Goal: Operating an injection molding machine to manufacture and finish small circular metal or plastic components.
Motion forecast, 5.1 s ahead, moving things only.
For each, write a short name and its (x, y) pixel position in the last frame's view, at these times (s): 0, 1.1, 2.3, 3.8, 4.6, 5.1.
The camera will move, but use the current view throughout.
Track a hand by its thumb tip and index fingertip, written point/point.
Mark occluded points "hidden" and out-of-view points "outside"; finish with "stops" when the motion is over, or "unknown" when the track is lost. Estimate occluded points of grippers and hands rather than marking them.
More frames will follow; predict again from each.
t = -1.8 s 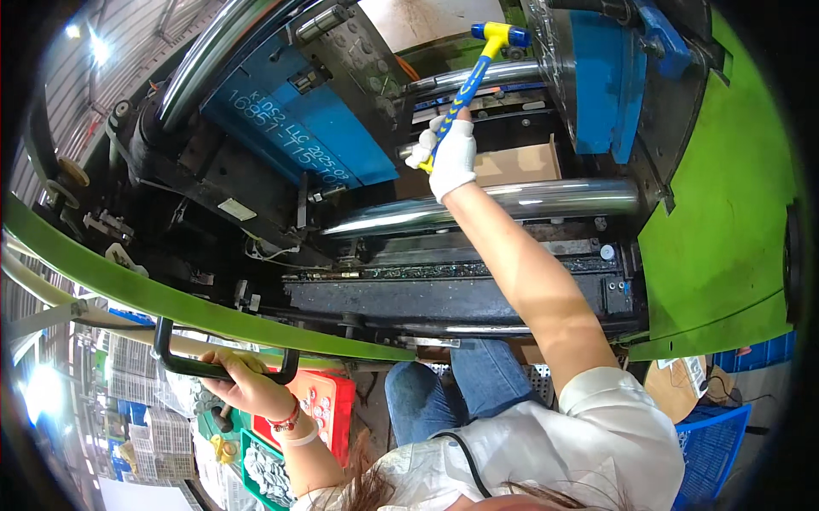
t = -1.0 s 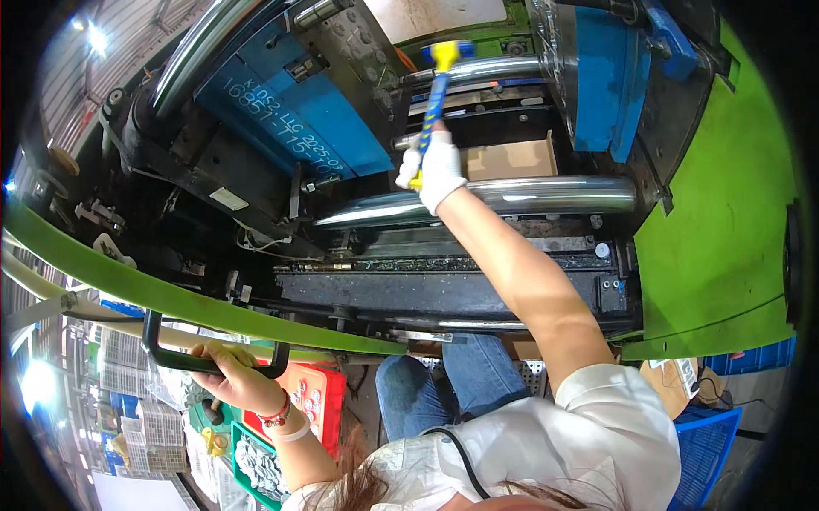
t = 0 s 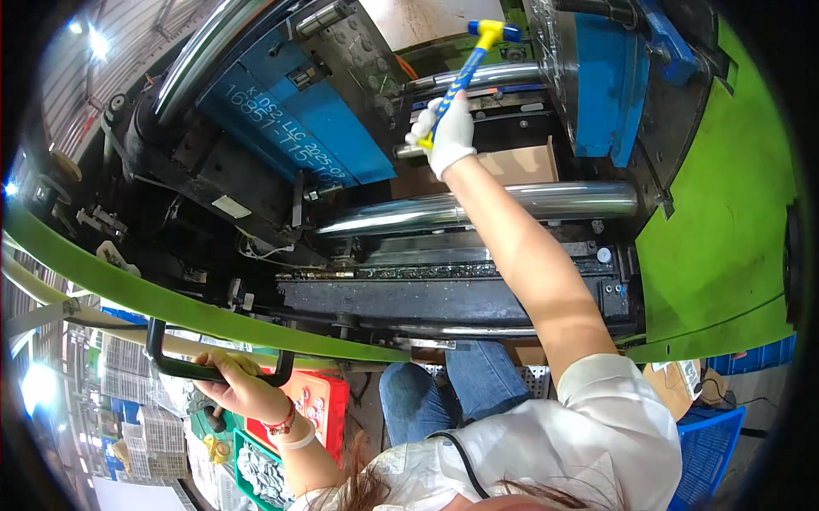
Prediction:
blue and yellow mallet: (465, 77) (405, 98) (444, 55) (448, 52) (404, 64) (412, 88)
right hand: (459, 92)/(432, 109) (420, 105)/(410, 127) (438, 64)/(415, 87) (436, 68)/(415, 91) (406, 81)/(396, 109) (412, 114)/(394, 145)

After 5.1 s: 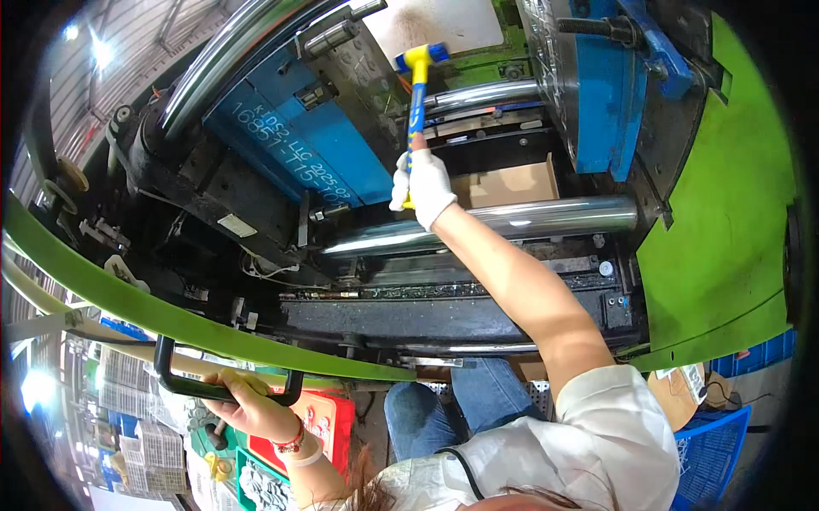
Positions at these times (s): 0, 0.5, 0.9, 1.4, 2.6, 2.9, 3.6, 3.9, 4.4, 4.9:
blue and yellow mallet: (417, 109) (437, 83) (416, 82) (413, 74) (414, 136) (448, 104) (415, 168) (449, 126) (434, 140) (512, 334)
green sliding machine door with black handle: (197, 331) (197, 329) (197, 330) (197, 332) (197, 331) (195, 331) (195, 331) (195, 334) (198, 324) (206, 254)
left hand: (223, 373)/(217, 365) (223, 374)/(216, 366) (224, 373)/(216, 365) (225, 374)/(217, 367) (224, 373)/(214, 366) (222, 373)/(215, 365) (224, 373)/(213, 364) (223, 372)/(215, 365) (225, 371)/(215, 364) (251, 360)/(226, 354)
right hand: (418, 135)/(400, 166) (435, 110)/(411, 139) (419, 102)/(400, 132) (417, 85)/(402, 108) (424, 149)/(407, 175) (441, 118)/(421, 141) (423, 165)/(409, 189) (446, 137)/(430, 159) (433, 148)/(425, 170) (505, 306)/(510, 328)

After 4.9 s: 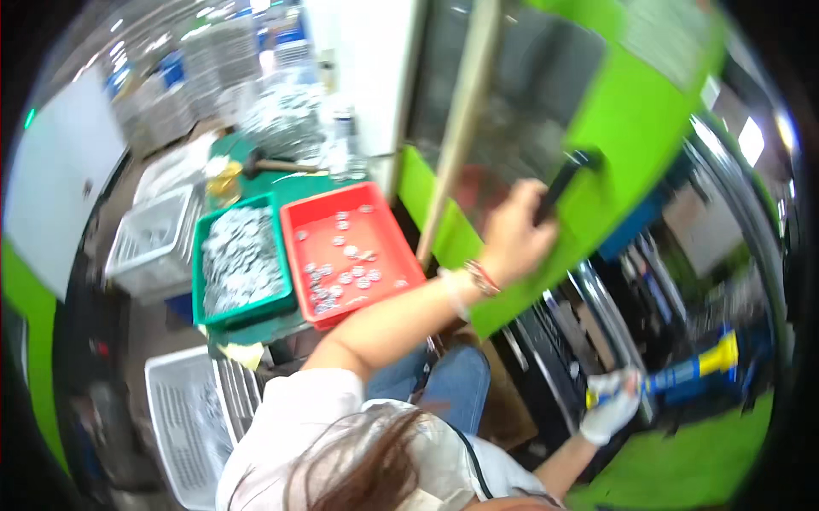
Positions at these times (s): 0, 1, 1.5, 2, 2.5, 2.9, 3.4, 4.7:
blue and yellow mallet: (676, 374) outside outside outside outside outside stops
green sliding machine door with black handle: (563, 134) (496, 232) (572, 340) (581, 482) (567, 403) (622, 399) stops
left hand: (546, 218)/(540, 191) (542, 184)/(530, 166) (643, 326)/(640, 287) (650, 485)/(679, 474) outside/(651, 485) (493, 423)/(502, 421) (488, 380)/(489, 374) (454, 359)/(457, 356)
right hand: (636, 370)/(621, 382) outside outside outside outside (520, 509)/(525, 505) (482, 429)/(482, 425) (485, 389)/(490, 385)

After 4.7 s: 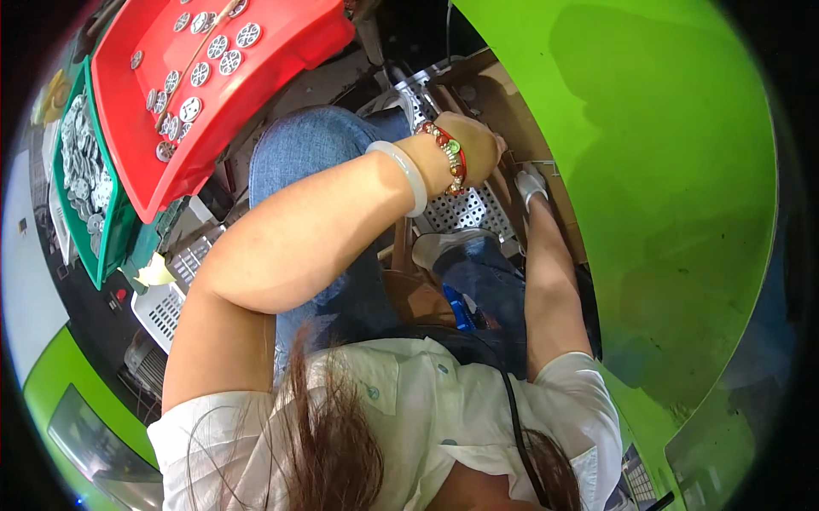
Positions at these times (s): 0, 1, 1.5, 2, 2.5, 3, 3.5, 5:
thin gray plastic runner: (543, 166) (489, 442) hidden hidden hidden hidden hidden hidden
left hand: (478, 161)/(484, 150) (481, 165)/(498, 147) (479, 171)/(496, 159) (469, 281)/(470, 272) (486, 278)/(485, 262) (490, 293)/(488, 271) (494, 303)/(490, 275) (308, 351)/(278, 321)
right hand: (525, 168)/(531, 161) (483, 456)/(483, 447) (555, 346)/(560, 335) (513, 190)/(519, 183) (524, 183)/(529, 183) (474, 108)/(482, 110) (467, 99)/(473, 102) (517, 270)/(503, 260)

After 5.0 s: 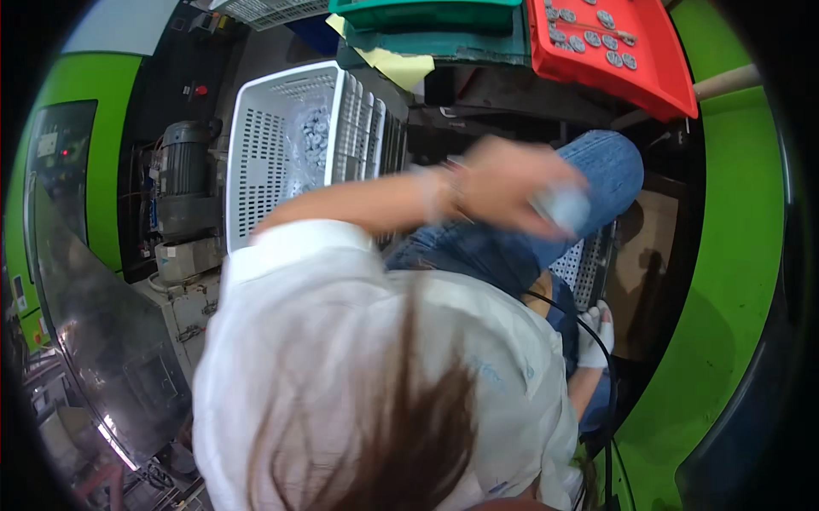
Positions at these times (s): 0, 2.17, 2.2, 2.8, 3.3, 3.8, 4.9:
left hand: (541, 228)/(559, 188) (644, 235)/(646, 232) (642, 238)/(643, 234) (633, 258)/(630, 254) (634, 272)/(625, 260) (633, 260)/(627, 253) (634, 257)/(627, 251)
right hand: (610, 311)/(600, 301) (583, 296)/(584, 301) (581, 288)/(582, 292) (572, 288)/(574, 293) (615, 191)/(618, 195) (617, 191)/(619, 192) (621, 221)/(623, 228)

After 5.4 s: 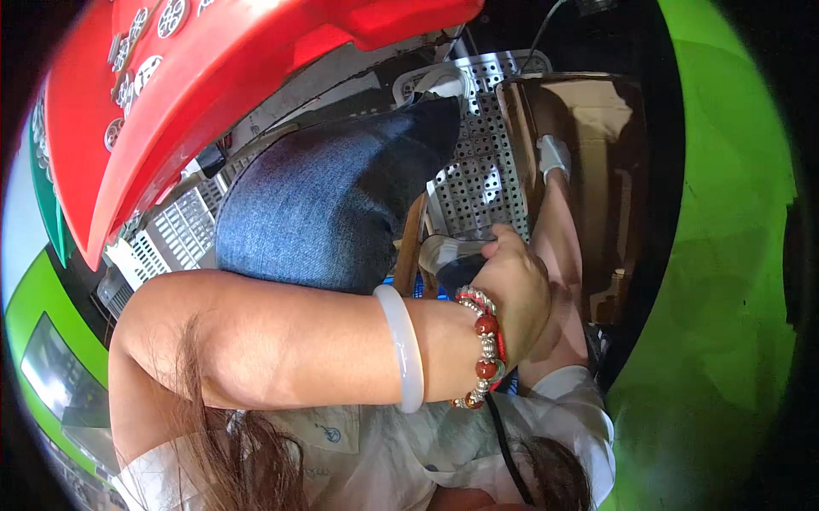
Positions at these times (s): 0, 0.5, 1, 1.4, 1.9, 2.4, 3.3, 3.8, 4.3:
handful of small gray discs: hidden hidden hidden (577, 225) outside (161, 398) hidden hidden hidden
left hand: (519, 304)/(512, 284) (519, 306)/(514, 288) (521, 314)/(519, 290) (529, 263)/(520, 240) (522, 404)/(507, 430) (157, 311)/(173, 322) (115, 257)/(111, 248) (187, 1)/outside (225, 3)/outside
right hand: (552, 130)/(557, 135) (552, 132)/(555, 136) (561, 140)/(558, 142) (586, 187)/(583, 178) (446, 410)/(506, 397) outside (504, 314)/(514, 291) (511, 285)/(520, 269) (510, 290)/(519, 275)

